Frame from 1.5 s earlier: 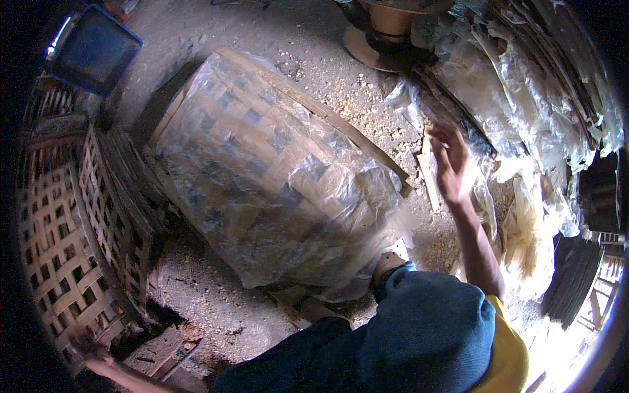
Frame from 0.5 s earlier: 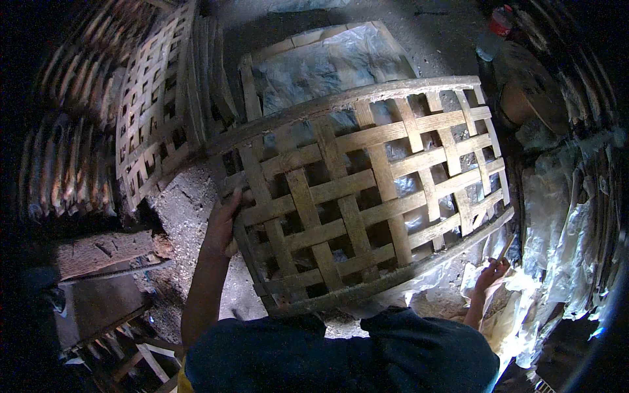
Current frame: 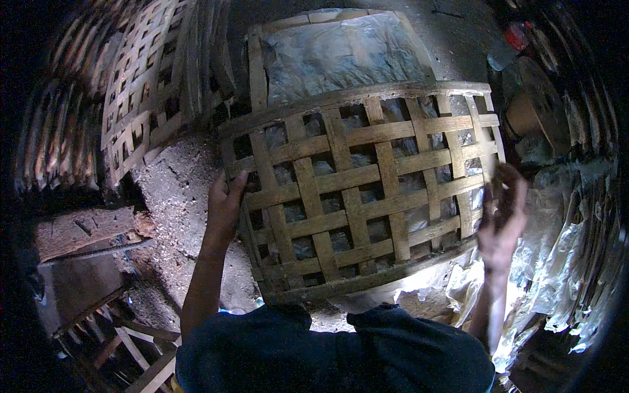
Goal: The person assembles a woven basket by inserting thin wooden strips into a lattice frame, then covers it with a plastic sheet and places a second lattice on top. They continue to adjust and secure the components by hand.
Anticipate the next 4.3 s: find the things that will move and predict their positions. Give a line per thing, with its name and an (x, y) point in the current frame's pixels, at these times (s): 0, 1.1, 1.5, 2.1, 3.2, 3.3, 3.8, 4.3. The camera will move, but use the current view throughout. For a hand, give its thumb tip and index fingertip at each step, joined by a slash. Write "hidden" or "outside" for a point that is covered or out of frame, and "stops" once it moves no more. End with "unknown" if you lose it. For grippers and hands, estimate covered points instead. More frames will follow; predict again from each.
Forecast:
short flat bamboo strip: (494, 187) (407, 120) (432, 121) (445, 120) (442, 119) (447, 120) (476, 126) (480, 124)
right hand: (492, 188)/(504, 166) (424, 143)/(420, 116) (461, 156)/(472, 150) (467, 153)/(473, 148) (468, 146)/(472, 146) (463, 145)/(468, 146) (482, 150)/(494, 142) (484, 138)/(483, 126)

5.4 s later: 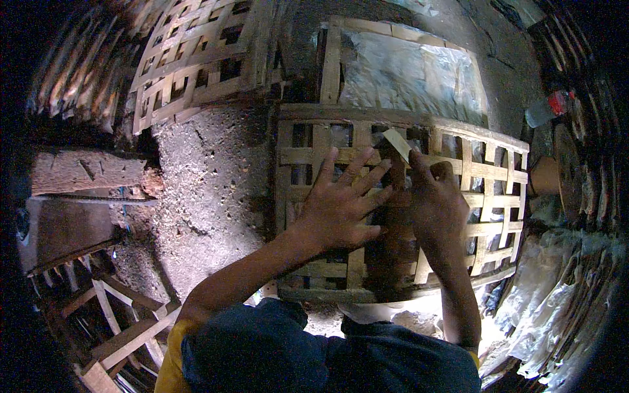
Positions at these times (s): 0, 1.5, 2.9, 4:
short flat bamboo strip: (406, 153) (433, 155) (361, 153) (442, 146)
left hand: (377, 232)/(386, 192) (378, 233)/(389, 189) (352, 214)/(356, 189) (379, 233)/(392, 192)
right hand: (414, 189)/(416, 156) (443, 191)/(441, 158) (379, 185)/(375, 149) (456, 186)/(449, 152)

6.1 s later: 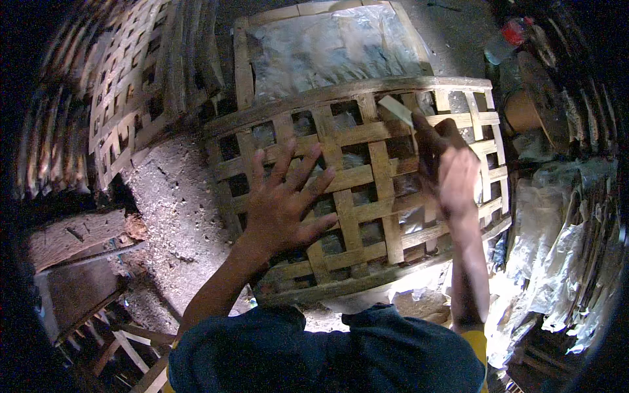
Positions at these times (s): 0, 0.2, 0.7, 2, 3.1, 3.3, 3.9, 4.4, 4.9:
woven bamboo lattice panel: (362, 187) (366, 183) (357, 183) (381, 149) (378, 125) (387, 116) (365, 129) (363, 130) (343, 134)
short flat bamboo strip: (407, 118) (427, 109) (374, 125) (545, 133) (522, 106) (539, 96) (509, 118) (529, 169) (493, 155)
left hand: (333, 218)/(331, 171) (336, 217)/(334, 171) (332, 215)/(330, 167) (169, 129)/(159, 107) (243, 282)/(238, 282) (275, 299)/(276, 298) (253, 237)/(257, 240) (247, 232)/(257, 230) (226, 217)/(222, 201)
right hand: (449, 152)/(450, 150) (453, 153)/(462, 149) (419, 151)/(415, 138) (534, 154)/(535, 145) (497, 109)/(498, 104) (511, 111)/(511, 106) (493, 139)/(495, 135) (518, 178)/(520, 172) (486, 162)/(474, 140)

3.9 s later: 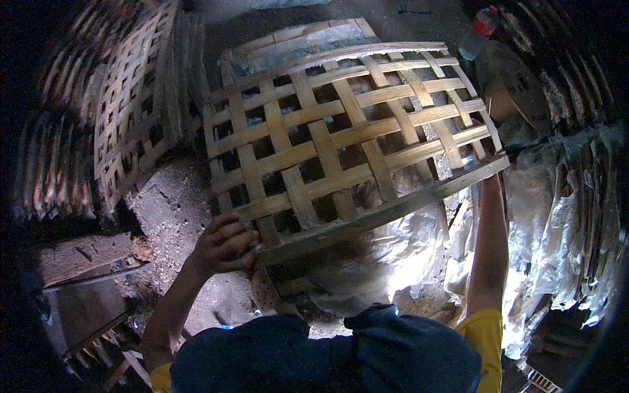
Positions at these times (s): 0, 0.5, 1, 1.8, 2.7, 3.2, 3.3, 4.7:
woven bamboo lattice panel: (346, 142) (345, 144) (323, 149) (319, 160) (313, 159) (305, 160) (305, 162) (320, 160)
short flat bamboo strip: (488, 110) (517, 156) (459, 144) (404, 213) (287, 210) (282, 212) (283, 230) (441, 141)
left hand: (251, 250)/(254, 252) (245, 247)/(254, 244) (225, 233)/(221, 220) (262, 232)/(256, 230) (245, 230)/(259, 229) stops
right hand: (475, 134)/(477, 130) (507, 168)/(509, 162) (452, 152)/(440, 134) (362, 221)/(365, 215) (268, 234)/(266, 230) (263, 235)/(262, 231) (272, 241)/(274, 234) (441, 162)/(448, 118)

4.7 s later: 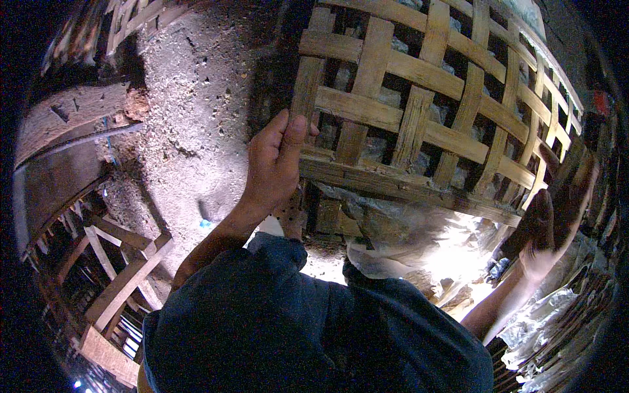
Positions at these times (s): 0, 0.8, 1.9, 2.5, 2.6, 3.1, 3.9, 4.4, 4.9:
short flat bamboo strip: (560, 182) (450, 177) (533, 195) (549, 207) (548, 213) (552, 227) (563, 249) (568, 255) (562, 237)
left hand: (300, 118)/(310, 128) (300, 118)/(310, 131) (273, 116)/(288, 128) (265, 117)/(279, 130) (265, 115)/(279, 126) (265, 116)/(277, 126) (255, 112)/(269, 112) (253, 113)/(267, 112) (260, 115)/(271, 118)
right hand: (551, 201)/(574, 170) (436, 187)/(409, 147) (509, 196)/(501, 184) (538, 207)/(527, 206) (540, 211)/(528, 204) (545, 224)/(536, 220) (559, 246)/(556, 231) (564, 248)/(562, 239) (557, 232)/(554, 228)

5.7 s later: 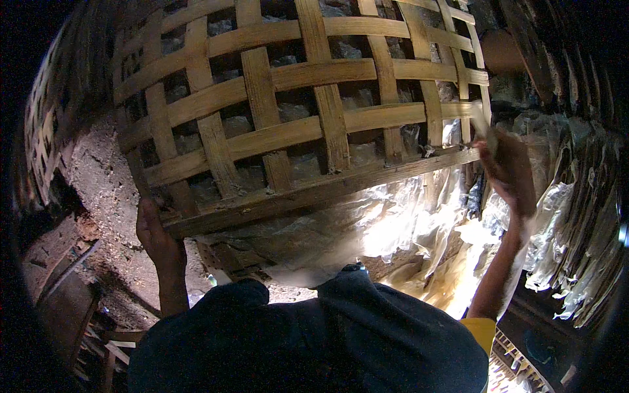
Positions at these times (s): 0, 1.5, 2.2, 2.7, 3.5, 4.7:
woven bamboo lattice panel: (303, 84) (307, 85) (305, 79) (298, 73) (287, 55) (297, 68)
short flat bamboo strip: (486, 133) (442, 140) (521, 154) (459, 77) (180, 17) outside
left hand: (144, 201)/(160, 191) (147, 201)/(164, 200) (150, 197)/(168, 193) (155, 199)/(172, 197) (163, 149)/(180, 148) (152, 157)/(168, 162)
right hand: (481, 148)/(485, 146) (424, 147)/(447, 150) (512, 164)/(522, 151) (459, 96)/(465, 77) (199, 29)/(186, 15) (409, 42)/(418, 33)

